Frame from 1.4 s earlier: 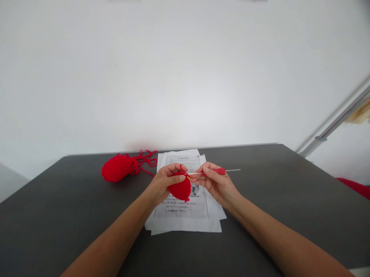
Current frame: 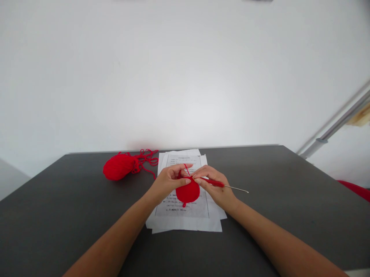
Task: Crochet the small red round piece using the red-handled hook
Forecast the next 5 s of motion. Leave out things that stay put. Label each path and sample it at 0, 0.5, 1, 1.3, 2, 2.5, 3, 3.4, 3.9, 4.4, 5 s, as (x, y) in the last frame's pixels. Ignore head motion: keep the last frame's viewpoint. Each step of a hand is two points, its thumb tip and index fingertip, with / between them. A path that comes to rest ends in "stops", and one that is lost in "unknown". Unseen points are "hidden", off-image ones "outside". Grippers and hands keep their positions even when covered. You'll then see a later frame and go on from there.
small red round crochet piece: (187, 192) (187, 187) (188, 190) (185, 194) (175, 188) (169, 190) (173, 191) (176, 194) (179, 196) (184, 194) (191, 200)
red-handled crochet hook: (215, 183) (212, 188) (209, 201) (212, 191) (216, 184) (217, 186) (216, 179) (219, 185) (218, 188) (216, 189) (217, 185)
left hand: (192, 180)/(193, 166) (188, 178)/(189, 163) (192, 177)/(194, 167) (190, 180)/(194, 168) (183, 180)/(190, 166) (178, 183)/(187, 171) (182, 186)/(185, 177) (186, 186)/(185, 179) (188, 189)/(187, 179) (190, 188)/(187, 181) (196, 193)/(190, 185)
right hand: (197, 179)/(194, 180) (196, 180)/(194, 183) (193, 185)/(189, 182) (194, 186)/(190, 183) (196, 181)/(193, 180) (197, 187)/(193, 185) (198, 181)/(196, 182) (199, 184)/(196, 183) (197, 187)/(193, 186) (196, 187)/(195, 187) (197, 189)/(201, 185)

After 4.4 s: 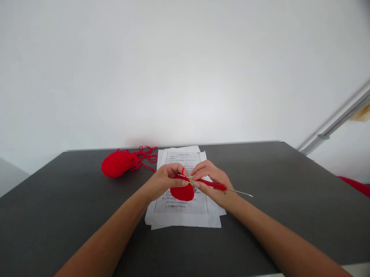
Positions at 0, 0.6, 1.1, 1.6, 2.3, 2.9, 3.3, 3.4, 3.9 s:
small red round crochet piece: (182, 190) (189, 196) (189, 198) (189, 198) (189, 198) (190, 199) (185, 193) (184, 193) (183, 188)
left hand: (189, 184)/(185, 178) (195, 190)/(189, 181) (196, 190)/(190, 182) (196, 190)/(189, 182) (196, 190)/(190, 183) (197, 190)/(190, 182) (194, 185)/(193, 170) (192, 184)/(194, 167) (189, 177)/(191, 163)
right hand: (194, 184)/(194, 183) (195, 185)/(200, 182) (196, 187)/(201, 182) (198, 188)/(202, 182) (197, 187)/(202, 182) (196, 186)/(201, 182) (196, 180)/(199, 182) (196, 182)/(196, 183) (195, 181)/(191, 178)

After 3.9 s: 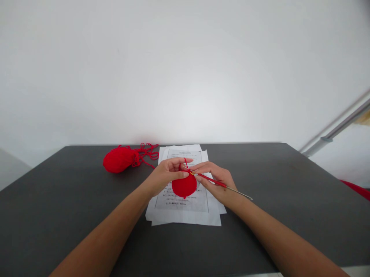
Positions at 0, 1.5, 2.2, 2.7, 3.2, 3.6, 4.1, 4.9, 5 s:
small red round crochet piece: (184, 185) (185, 182) (186, 181) (185, 180) (185, 178) (182, 180) (178, 177) (176, 183) (177, 183)
red-handled crochet hook: (216, 182) (220, 181) (209, 188) (206, 186) (199, 188) (201, 186) (208, 174) (214, 170) (214, 172)
left hand: (190, 175)/(193, 161) (189, 173)/(190, 166) (187, 170)/(187, 161) (190, 168)/(187, 160) (190, 167)/(186, 159) (186, 169)/(187, 160) (182, 170)/(184, 164) (183, 175)/(182, 170) (183, 176)/(181, 172)
right hand: (196, 179)/(193, 176) (202, 178)/(199, 181) (196, 180)/(192, 177) (194, 179)/(189, 176) (191, 176)/(186, 175) (193, 177)/(188, 177) (192, 171)/(193, 175) (198, 169)/(197, 173) (198, 171)/(196, 174)

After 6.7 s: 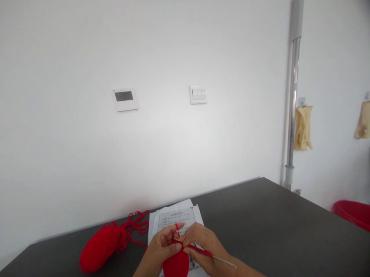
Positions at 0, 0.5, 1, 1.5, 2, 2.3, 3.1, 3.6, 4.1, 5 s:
small red round crochet piece: (176, 263) (180, 260) (181, 259) (173, 266) (170, 266) (168, 264) (160, 264) (158, 266) (157, 267) (160, 269)
red-handled crochet hook: (204, 252) (202, 255) (197, 263) (199, 268) (201, 263) (201, 262) (202, 257) (203, 255) (203, 254) (203, 243)
left hand: (181, 246)/(183, 225) (184, 237)/(181, 223) (184, 236)/(185, 225) (181, 254)/(186, 243) (178, 257)/(186, 245) (178, 252)/(183, 236) (171, 248)/(176, 233) (170, 252)/(175, 237) (169, 254)/(175, 241) (171, 256)/(174, 244)
right hand: (186, 253)/(183, 250) (188, 244)/(186, 244) (184, 249)/(180, 247) (184, 265)/(180, 263) (183, 267)/(180, 265) (183, 262)/(180, 261) (186, 259)/(180, 256) (186, 258)/(181, 258) (185, 261)/(181, 261) (186, 252)/(183, 254)

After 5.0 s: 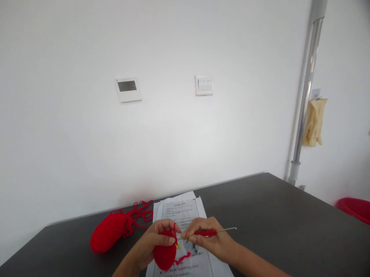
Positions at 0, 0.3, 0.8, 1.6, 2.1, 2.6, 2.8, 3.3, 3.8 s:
small red round crochet piece: (165, 253) (165, 255) (163, 253) (171, 254) (176, 249) (176, 245) stops
red-handled crochet hook: (206, 232) (207, 237) (207, 238) (207, 234) (208, 242) (209, 229) (209, 227) (211, 226) (211, 233)
left hand: (175, 243)/(178, 232) (176, 240)/(178, 231) (174, 242)/(175, 234) (181, 239)/(178, 234) (185, 235)/(185, 227) (184, 230)/(184, 217) (182, 226)/(183, 217) (182, 226)/(181, 218) (182, 226)/(181, 220)
right hand: (190, 240)/(187, 241) (190, 241)/(186, 242) (191, 246)/(186, 247) (190, 237)/(187, 237) (191, 239)/(187, 240) (192, 229)/(190, 230) (192, 228)/(191, 229) (194, 228)/(192, 229) (194, 231)/(190, 233)

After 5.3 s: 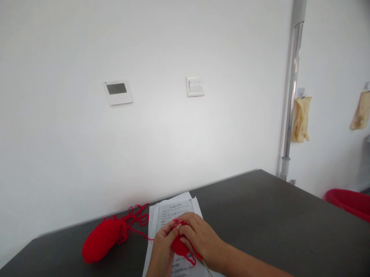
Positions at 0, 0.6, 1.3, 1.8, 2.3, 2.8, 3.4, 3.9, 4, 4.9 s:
small red round crochet piece: (180, 243) (179, 241) (174, 237) (172, 236) (171, 239) (171, 252) (174, 247) (175, 250) (176, 250) (179, 246)
red-handled crochet hook: (196, 252) (197, 247) (200, 236) (201, 228) (201, 221) (203, 236) (201, 230) (202, 232) (202, 231) (196, 252)
left hand: (184, 225)/(183, 219) (181, 227)/(179, 215) (174, 225)/(176, 214) (173, 228)/(177, 218) (175, 229)/(176, 224) (177, 236)/(179, 229) (172, 226)/(174, 228) (181, 231)/(181, 210) (181, 230)/(179, 208) (181, 224)/(181, 208)
right hand: (182, 239)/(177, 236) (184, 239)/(181, 238) (185, 234)/(181, 235) (185, 231)/(181, 233) (184, 227)/(184, 229) (186, 240)/(180, 240) (185, 232)/(181, 234) (185, 233)/(182, 235) (184, 232)/(182, 235) (183, 241)/(180, 238)

